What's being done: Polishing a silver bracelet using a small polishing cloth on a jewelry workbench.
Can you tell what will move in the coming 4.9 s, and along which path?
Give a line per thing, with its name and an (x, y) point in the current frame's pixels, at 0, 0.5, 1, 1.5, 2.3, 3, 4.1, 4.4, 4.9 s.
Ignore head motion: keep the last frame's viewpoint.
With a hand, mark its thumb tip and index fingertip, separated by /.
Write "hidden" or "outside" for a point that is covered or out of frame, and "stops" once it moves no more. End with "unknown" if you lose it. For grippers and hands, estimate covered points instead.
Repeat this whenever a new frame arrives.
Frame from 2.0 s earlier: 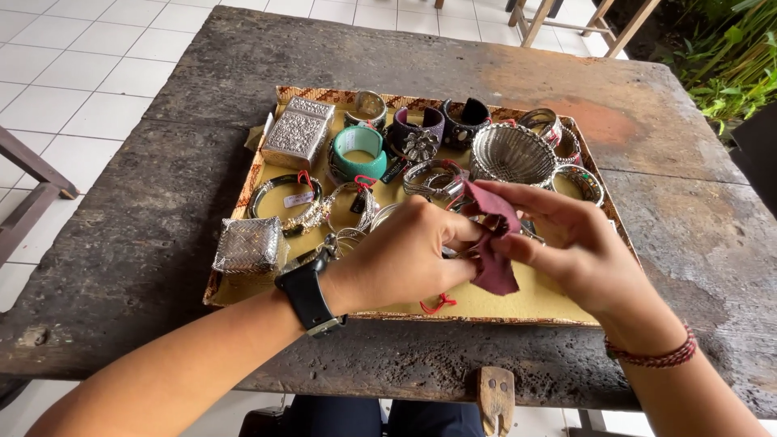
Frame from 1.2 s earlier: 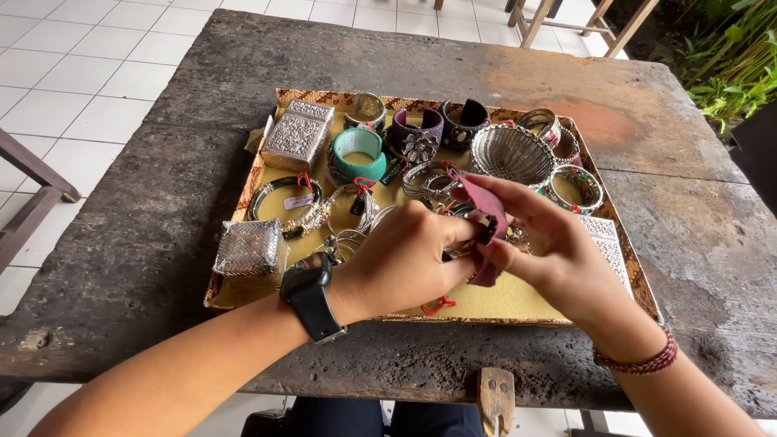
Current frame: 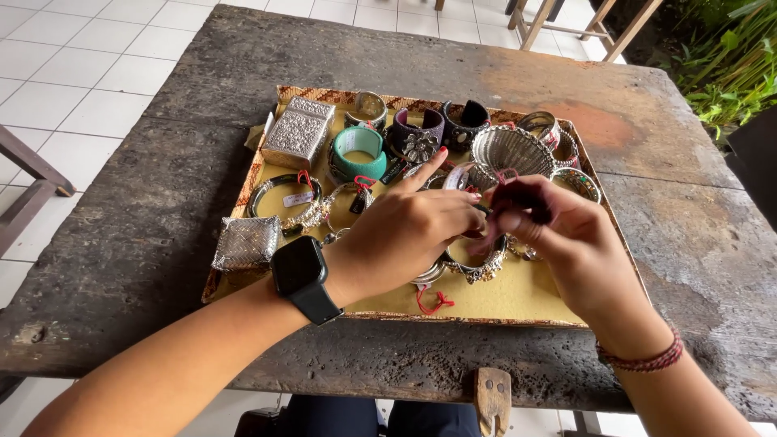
silver cuff bracelet: (476, 200) (488, 185) (476, 221) (472, 206) (483, 206) (480, 209) (481, 202) (482, 203) (485, 209)
maroon polishing cloth: (510, 209) (521, 219) (488, 233) (491, 222) (494, 234) (492, 249) (494, 239) (497, 234) (504, 237)
left hand: (453, 216)/(475, 234) (474, 217)/(479, 213) (479, 267)/(489, 265) (473, 243)/(439, 243) (482, 253)/(463, 247) (474, 255)/(454, 259) (474, 243)/(464, 247) (478, 236)/(472, 246) (480, 251)/(495, 251)
right hand: (504, 223)/(492, 201) (521, 221)/(513, 205) (485, 253)/(476, 189) (487, 231)/(477, 225) (494, 237)/(495, 242) (496, 226)/(499, 247) (498, 230)/(498, 226) (512, 214)/(500, 227) (516, 238)/(487, 230)

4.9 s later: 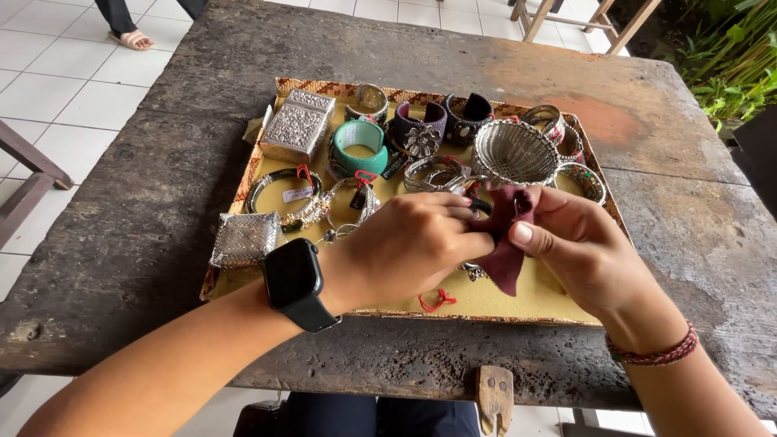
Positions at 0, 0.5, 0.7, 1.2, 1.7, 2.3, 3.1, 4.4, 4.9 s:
silver cuff bracelet: (488, 206) (490, 206) (487, 208) (489, 212) (488, 184) (481, 193) (457, 174) (489, 191) (502, 193)
maroon polishing cloth: (507, 235) (501, 225) (503, 232) (512, 229) (546, 179) (519, 213) (550, 182) (503, 237) (510, 230)
left hand: (482, 249)/(498, 249) (477, 250)/(477, 249) (486, 260)/(486, 273) (477, 230)/(477, 245) (500, 225)/(515, 203) (493, 213)/(500, 222) (472, 181)/(439, 198) (497, 224)/(517, 192) (493, 226)/(525, 212)
right hand: (520, 237)/(490, 228) (517, 232)/(498, 221) (503, 236)/(512, 244) (534, 204)/(509, 208) (565, 184)/(560, 161) (553, 205)/(501, 209) (562, 193)/(555, 178) (516, 230)/(493, 216) (510, 225)/(494, 231)

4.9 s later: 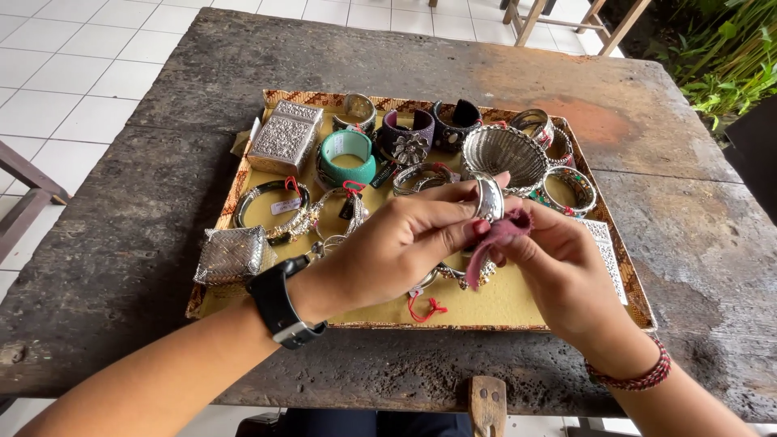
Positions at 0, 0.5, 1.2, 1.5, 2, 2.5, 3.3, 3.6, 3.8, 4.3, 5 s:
silver cuff bracelet: (486, 204) (496, 178) (490, 193) (485, 190) (487, 201) (479, 207) (484, 209) (480, 217) (473, 201) (482, 211) (461, 249)
maroon polishing cloth: (495, 240) (505, 220) (495, 235) (513, 227) (497, 226) (502, 228) (483, 243) (509, 219) (484, 225) (490, 237) (475, 275)
left hand: (478, 238)/(510, 222) (476, 233)/(465, 196) (474, 228)/(468, 216) (461, 221)/(482, 211) (462, 253)/(483, 231) (484, 260)/(471, 236) (454, 257)/(483, 243) (470, 256)/(473, 241) (453, 246)/(454, 237) (452, 246)/(445, 245) (452, 279)/(414, 266)
right hand: (495, 236)/(480, 242) (509, 228)/(503, 205) (499, 247)/(502, 227) (532, 218)/(519, 209) (508, 233)/(500, 238) (515, 228)/(481, 206) (495, 239)/(475, 224) (520, 214)/(512, 239) (490, 233)/(486, 221) (501, 244)/(507, 186) (487, 269)/(486, 229)

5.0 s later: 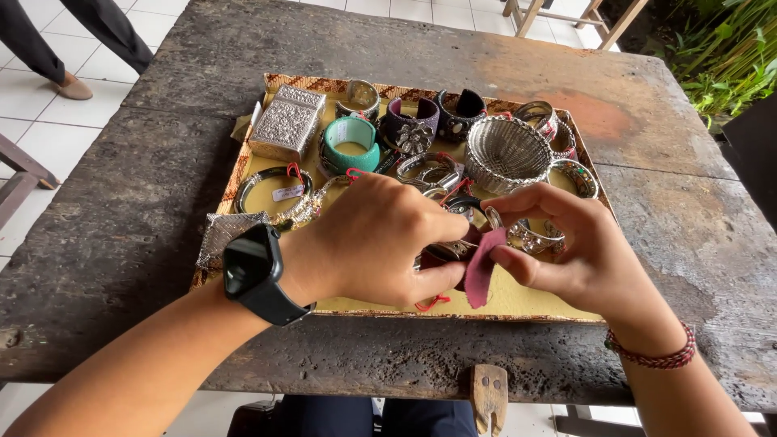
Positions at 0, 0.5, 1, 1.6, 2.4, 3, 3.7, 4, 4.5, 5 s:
silver cuff bracelet: (467, 238) (464, 252) (468, 258) (461, 270) (466, 268) (470, 255) (478, 254) (482, 248) (471, 243) (467, 214)
maroon polishing cloth: (481, 265) (478, 276) (482, 283) (496, 290) (507, 290) (517, 276) (536, 251) (535, 236) (492, 262) (486, 258)
left hand: (458, 268)/(420, 255) (463, 280)/(456, 237) (477, 295)/(456, 260) (477, 300)/(447, 271) (491, 306)/(453, 273) (492, 285)/(469, 265) (492, 299)/(476, 267) (494, 289)/(469, 263) (481, 278)/(467, 262) (483, 256)/(472, 243)
right hand: (494, 258)/(492, 218) (480, 262)/(486, 244) (479, 265)/(481, 245) (488, 274)/(493, 257) (495, 270)/(498, 260) (506, 253)/(504, 249) (536, 236)/(533, 233) (535, 223)/(525, 223) (501, 251)/(502, 218) (487, 258)/(499, 202)

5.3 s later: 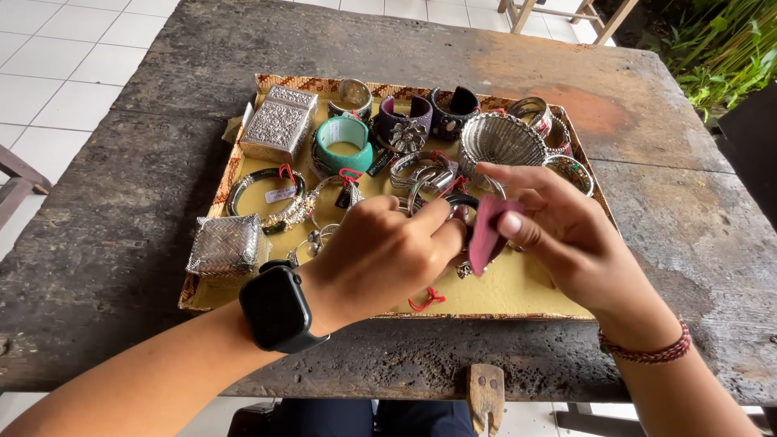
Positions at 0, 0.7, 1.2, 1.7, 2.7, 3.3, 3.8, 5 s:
silver cuff bracelet: (458, 204) (455, 219) (489, 213) (481, 204) (486, 223) (501, 210) (501, 208) (461, 172)
maroon polishing cloth: (488, 232) (500, 233) (531, 182) (526, 223) (501, 243) (490, 267) (507, 266) (508, 202)
left hand: (446, 224)/(425, 251) (457, 240)/(468, 248) (486, 246)/(484, 252) (479, 249)/(495, 232) (478, 269)/(487, 262) (477, 246)/(483, 245) (475, 246)/(487, 239) (473, 225)/(451, 223)
right hand: (505, 226)/(479, 174) (526, 214)/(524, 243) (559, 164)/(524, 163) (551, 190)/(534, 186) (519, 239)/(513, 189) (494, 263)/(533, 159) (525, 244)/(548, 155) (527, 215)/(540, 190)

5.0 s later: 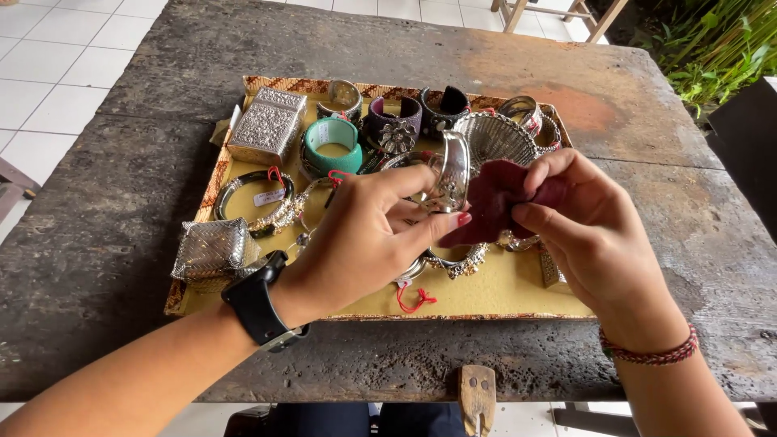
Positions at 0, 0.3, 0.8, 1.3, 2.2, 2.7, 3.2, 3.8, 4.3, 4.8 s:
silver cuff bracelet: (449, 174) (452, 195) (442, 215) (445, 218) (452, 206) (459, 222) (468, 210) (440, 218) (464, 234) (459, 239)
maroon polishing cloth: (498, 203) (509, 181) (453, 212) (461, 198) (482, 211) (476, 211) (501, 184) (483, 223) (478, 205) (489, 216)
left hand: (462, 226)/(439, 225) (461, 242)/(447, 227) (448, 239)/(452, 244) (460, 257)/(447, 245) (455, 247)/(453, 240) (471, 260)/(485, 224) (467, 254)/(459, 237) (459, 248)/(424, 255) (479, 276)/(430, 266) (472, 279)/(455, 259)
right hand: (517, 215)/(529, 191) (526, 196)/(547, 169) (470, 227)/(476, 183) (475, 224)/(472, 182) (489, 231)/(487, 216) (468, 249)/(468, 180) (526, 177)/(499, 169) (531, 193)/(502, 152) (494, 209)/(476, 200) (490, 216)/(480, 205)

